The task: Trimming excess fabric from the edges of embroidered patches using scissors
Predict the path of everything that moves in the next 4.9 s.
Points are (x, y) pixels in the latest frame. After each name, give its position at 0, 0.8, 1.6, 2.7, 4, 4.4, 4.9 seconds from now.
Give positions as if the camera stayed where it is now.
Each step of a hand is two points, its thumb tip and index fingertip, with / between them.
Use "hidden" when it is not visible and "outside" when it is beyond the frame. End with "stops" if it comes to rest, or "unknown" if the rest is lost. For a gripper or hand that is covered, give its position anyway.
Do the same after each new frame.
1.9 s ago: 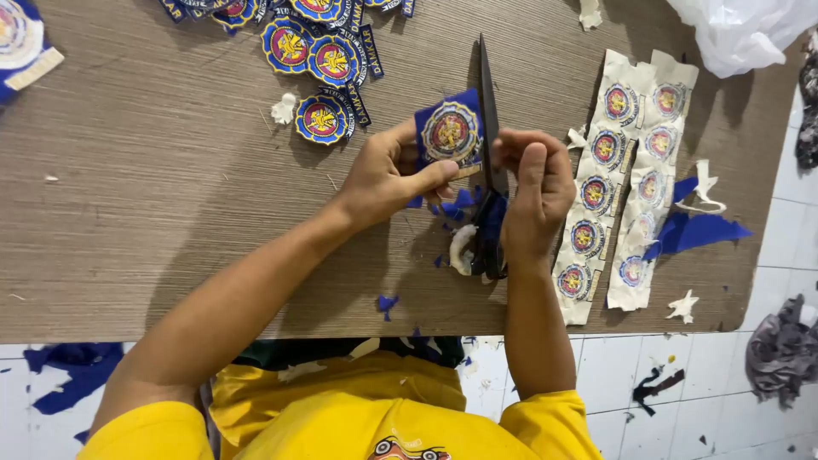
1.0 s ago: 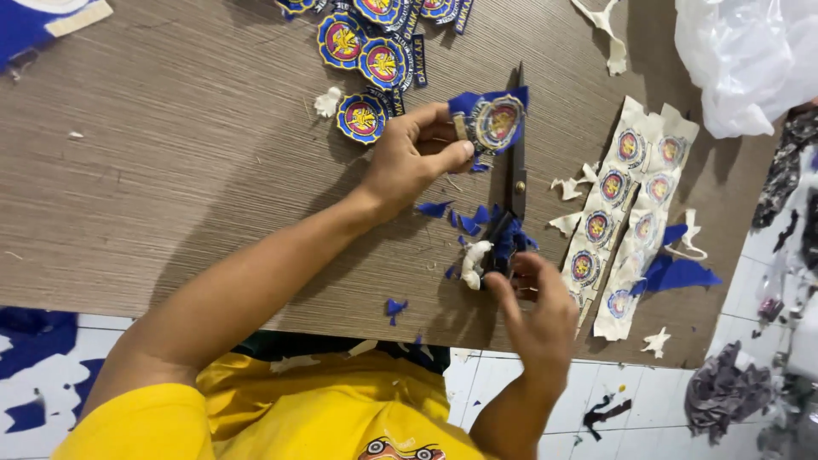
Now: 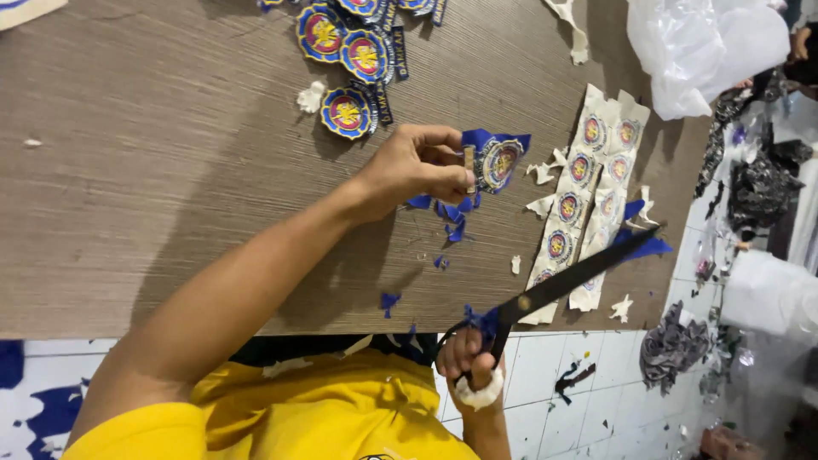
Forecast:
embroidered patch on blue fabric: (497, 161) (490, 202) (490, 209) (484, 202) (490, 204) (499, 215) (502, 224)
large black scissors: (530, 300) (477, 300) (482, 304) (476, 308) (481, 311) (477, 314) (481, 304)
left hand: (474, 181)/(474, 164) (483, 229)/(474, 197) (482, 233)/(464, 190) (478, 225)/(478, 190) (479, 227)/(473, 215) (474, 224)/(476, 210) (481, 227)/(474, 204)
right hand: (487, 364)/(470, 353) (473, 373)/(443, 361) (454, 359)/(452, 371) (455, 372)/(440, 378) (462, 375)/(453, 383) (455, 375)/(450, 382) (482, 382)/(444, 372)

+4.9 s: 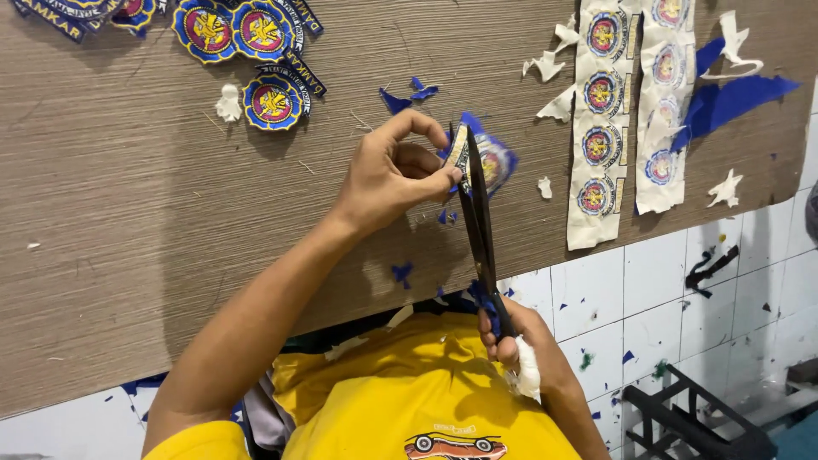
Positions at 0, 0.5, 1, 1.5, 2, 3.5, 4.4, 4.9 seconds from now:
embroidered patch on blue fabric: (483, 162) (478, 157) (477, 159) (482, 162) (480, 162) (476, 144) (474, 147) (470, 158)
large black scissors: (486, 262) (483, 250) (484, 250) (484, 252) (485, 252) (485, 244) (475, 244) (486, 248)
left hand: (459, 175)/(441, 150) (461, 176)/(408, 152) (458, 186)/(410, 154) (461, 184)/(411, 155) (454, 186)/(413, 156) (471, 200)/(465, 173) (455, 159)/(445, 132) (464, 184)/(456, 150)
right hand: (511, 346)/(483, 332) (512, 337)/(477, 322) (510, 337)/(480, 323) (514, 339)/(482, 325) (512, 341)/(487, 325) (464, 319)/(475, 322) (474, 332)/(467, 320) (506, 347)/(470, 320)

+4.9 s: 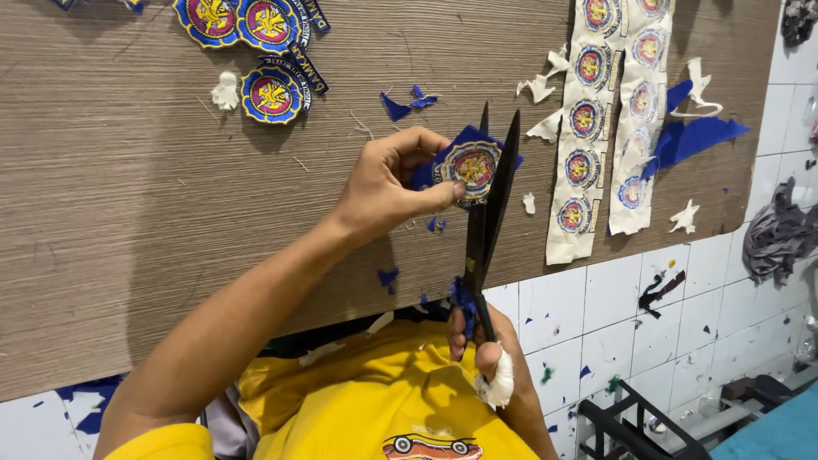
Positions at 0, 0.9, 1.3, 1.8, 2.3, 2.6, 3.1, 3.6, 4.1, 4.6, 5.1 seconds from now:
embroidered patch on blue fabric: (470, 169) (472, 178) (474, 178) (464, 184) (465, 202) (464, 201) (460, 194) (452, 189) (447, 196) (451, 206) (449, 209)
left hand: (463, 194)/(457, 160) (469, 202)/(458, 174) (467, 201)/(459, 168) (466, 200)/(456, 166) (472, 214)/(469, 196) (470, 212)/(471, 192) (465, 202)/(470, 188) (459, 194)/(463, 192) (464, 192)/(463, 189) (467, 203)/(462, 198) (466, 205)/(459, 205)
right hand: (494, 355)/(455, 329) (488, 353)/(460, 328) (487, 346)/(468, 326) (490, 345)/(465, 326) (488, 351)/(463, 328) (486, 344)/(465, 325) (485, 346)/(472, 329) (482, 346)/(470, 331) (479, 340)/(464, 320) (502, 352)/(459, 324) (495, 351)/(461, 324)

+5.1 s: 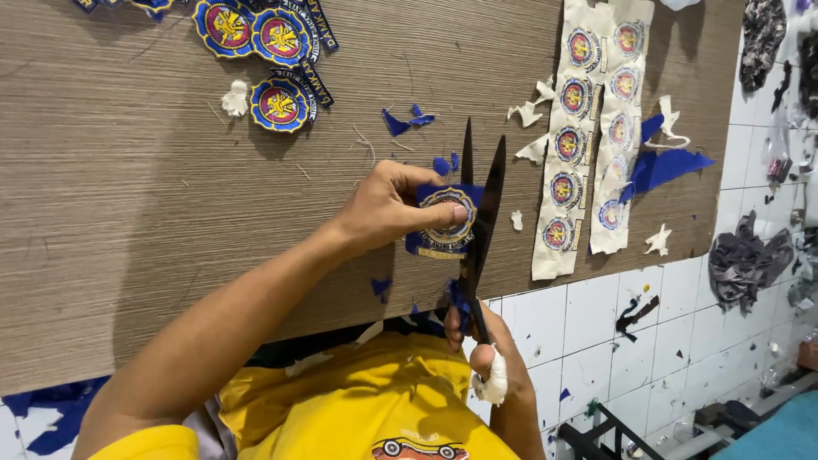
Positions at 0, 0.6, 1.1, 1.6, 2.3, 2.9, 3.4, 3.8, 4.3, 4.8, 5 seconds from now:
embroidered patch on blue fabric: (447, 218) (450, 221) (455, 224) (450, 196) (448, 200) (446, 201) (451, 210) (450, 217) (450, 212) (430, 218) (424, 219)
large black scissors: (472, 266) (473, 266) (472, 265) (476, 261) (476, 281) (477, 280) (476, 272) (477, 270) (481, 277) (474, 290) (471, 290)
left hand: (465, 215)/(457, 216) (466, 217)/(466, 213) (467, 218)/(468, 218) (467, 218)/(462, 207) (460, 219)/(454, 181) (459, 222)/(455, 178) (468, 227)/(452, 197) (470, 232)/(462, 212) (466, 230)/(469, 219) (431, 236)/(414, 236) (422, 238)/(426, 236)
right hand: (488, 355)/(453, 333) (486, 352)/(457, 331) (478, 345)/(454, 326) (475, 344)/(458, 327) (490, 366)/(463, 347) (489, 365)/(468, 347) (487, 359)/(458, 335) (482, 356)/(460, 335) (486, 361)/(466, 342) (483, 372)/(474, 356) (486, 374)/(475, 358)

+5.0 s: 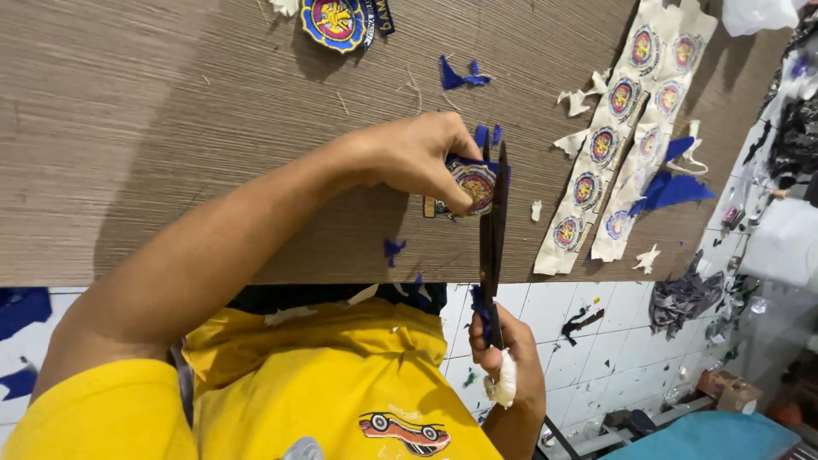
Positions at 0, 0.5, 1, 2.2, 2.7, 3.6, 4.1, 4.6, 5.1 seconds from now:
embroidered patch on blue fabric: (469, 188) (489, 186) (494, 191) (492, 201) (486, 201) (480, 186) (482, 194) stops
large black scissors: (489, 271) (496, 261) (501, 260) (499, 257) (496, 258) (496, 262) (498, 256) (496, 247) (496, 241)
left hand: (462, 207)/(466, 206) (495, 210)/(494, 209) (504, 214)/(501, 213) (507, 208)/(471, 203) (505, 205)/(449, 182) (503, 188)/(468, 188) (505, 193)/(475, 199) (506, 193)/(473, 200) (506, 191)/(464, 200)
right hand: (496, 357)/(475, 339) (497, 347)/(466, 321) (500, 351)/(470, 324) (499, 339)/(472, 317) (491, 338)/(470, 318) (499, 345)/(476, 326) (514, 344)/(467, 312) (507, 338)/(468, 308) (501, 331)/(467, 304)

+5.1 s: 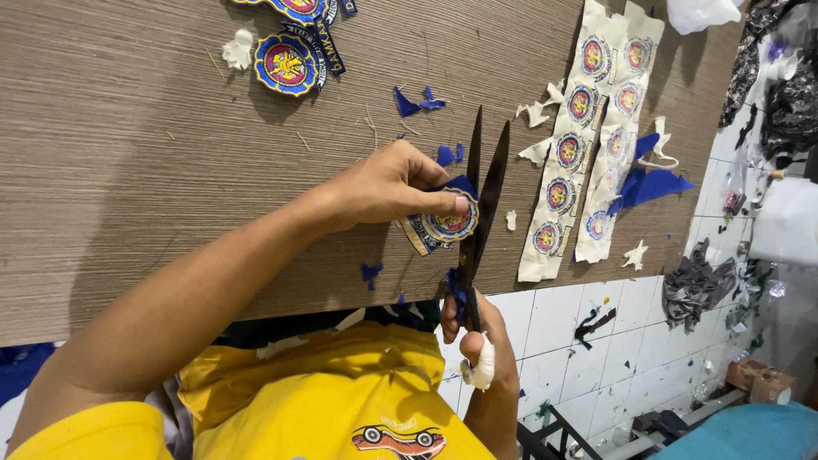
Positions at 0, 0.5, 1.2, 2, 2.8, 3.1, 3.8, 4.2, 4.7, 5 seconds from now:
embroidered patch on blue fabric: (446, 213) (449, 219) (464, 246) (481, 251) (479, 245) (479, 257) (481, 238) (475, 218) (463, 216) (461, 217)
large black scissors: (469, 256) (471, 247) (565, 218) (593, 237) (653, 295) (591, 239) (607, 242) (564, 269) (480, 315) (482, 302)
left hand: (467, 208)/(428, 220) (468, 213)/(409, 201) (470, 276)/(500, 186) (458, 290)/(495, 185) (464, 256)/(477, 186) (471, 267)/(481, 236) (482, 267)/(489, 227) (483, 223)/(475, 214) (473, 219)/(470, 216) (470, 222)/(463, 222)
right hand: (478, 344)/(450, 320) (464, 328)/(449, 313) (482, 250)/(496, 263) (501, 256)/(516, 271) (563, 269)/(571, 287) (495, 266)/(520, 279) (501, 252)/(522, 271) (541, 353)/(501, 319) (503, 392)/(465, 373) (502, 382)/(469, 366)

